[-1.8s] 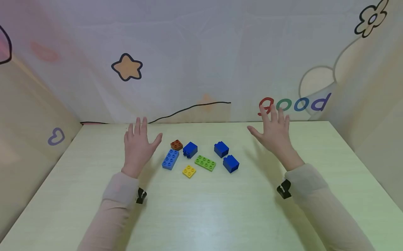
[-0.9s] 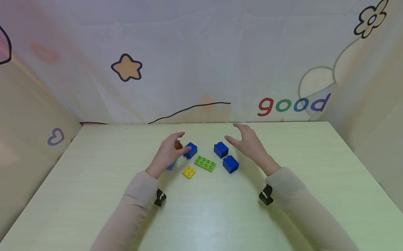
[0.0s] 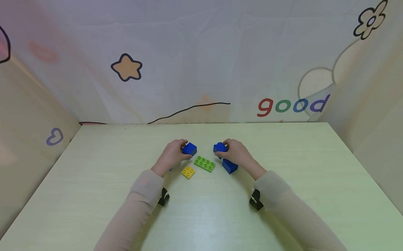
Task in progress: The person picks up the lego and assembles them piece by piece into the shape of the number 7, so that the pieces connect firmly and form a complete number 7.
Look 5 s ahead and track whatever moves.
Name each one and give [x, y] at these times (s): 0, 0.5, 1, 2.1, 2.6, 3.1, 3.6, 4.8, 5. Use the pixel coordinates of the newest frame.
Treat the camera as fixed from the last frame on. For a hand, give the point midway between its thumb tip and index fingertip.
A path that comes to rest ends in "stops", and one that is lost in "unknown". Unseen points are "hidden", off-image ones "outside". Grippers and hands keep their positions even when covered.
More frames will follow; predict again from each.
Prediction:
dark blue square brick: [190, 149] [191, 149] [189, 143] [201, 140] [208, 142] stops
dark blue square brick: [220, 149] [219, 146] [214, 145] [209, 150] stops
left hand: [193, 147] [194, 147] [191, 141] [204, 137] [212, 139] stops
right hand: [220, 147] [222, 144] [219, 144] [214, 148] [214, 148] [213, 148] [212, 141] stops

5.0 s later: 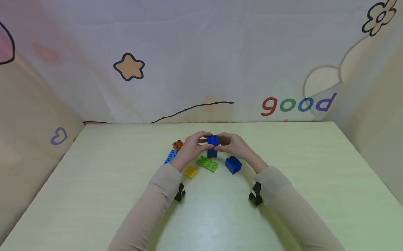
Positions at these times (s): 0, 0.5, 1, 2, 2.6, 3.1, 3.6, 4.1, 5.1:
dark blue square brick: [234, 165] [234, 165] [234, 165] [236, 154] [236, 145] [230, 133] [219, 131] [214, 132] [214, 133]
left hand: [215, 139] [215, 138] [215, 139] [214, 139] [213, 139] [213, 140] [212, 140] [212, 141] [213, 128]
right hand: [215, 141] [216, 141] [228, 151] [237, 151] [236, 142] [231, 131] [221, 130] [216, 131] [216, 131]

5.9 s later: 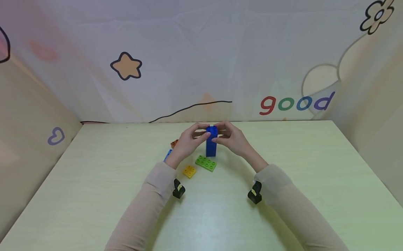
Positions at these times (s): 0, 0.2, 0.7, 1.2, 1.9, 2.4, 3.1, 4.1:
dark blue square brick: [212, 144] [211, 144] [211, 145] [211, 145] [211, 145] [216, 143] [221, 141] hidden
dark blue square brick: [211, 152] [211, 153] [211, 152] [211, 152] [211, 152] [215, 150] [220, 149] hidden
dark blue square brick: [212, 132] [212, 133] [212, 133] [212, 133] [212, 133] [217, 131] [222, 130] hidden
green rectangular plate: [206, 163] [206, 163] [206, 163] [206, 163] [206, 163] [206, 163] [206, 163] [202, 146]
left hand: [211, 130] [212, 130] [211, 130] [211, 130] [209, 131] [205, 143] [206, 156] [202, 145]
right hand: [215, 132] [215, 132] [214, 133] [215, 133] [215, 133] [219, 131] [225, 129] unknown

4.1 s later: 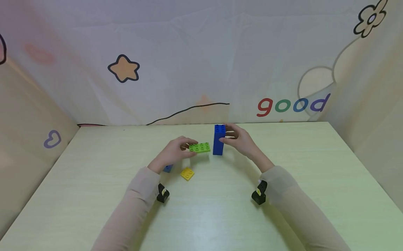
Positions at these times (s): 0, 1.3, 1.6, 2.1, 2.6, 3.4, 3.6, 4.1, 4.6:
green rectangular plate: [200, 148] [204, 129] stops
left hand: [200, 147] [202, 130] [204, 131] stops

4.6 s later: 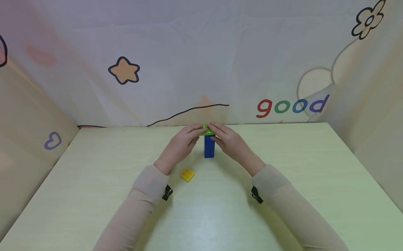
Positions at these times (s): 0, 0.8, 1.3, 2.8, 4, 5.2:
yellow square plate: [188, 175] [188, 175] [188, 175] [187, 165] [189, 134] [189, 132]
left hand: [205, 133] [192, 135] [192, 157] [192, 164] [191, 134] [191, 132]
right hand: [211, 132] [211, 132] [211, 132] [211, 132] [211, 131] [197, 133]

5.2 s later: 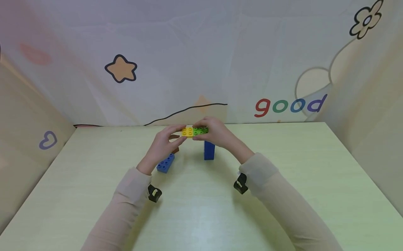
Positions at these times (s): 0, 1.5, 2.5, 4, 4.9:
light blue long brick: [166, 163] [166, 163] [166, 161] [168, 133] [189, 126]
left hand: [189, 131] [175, 141] [172, 157] [169, 135] [188, 128]

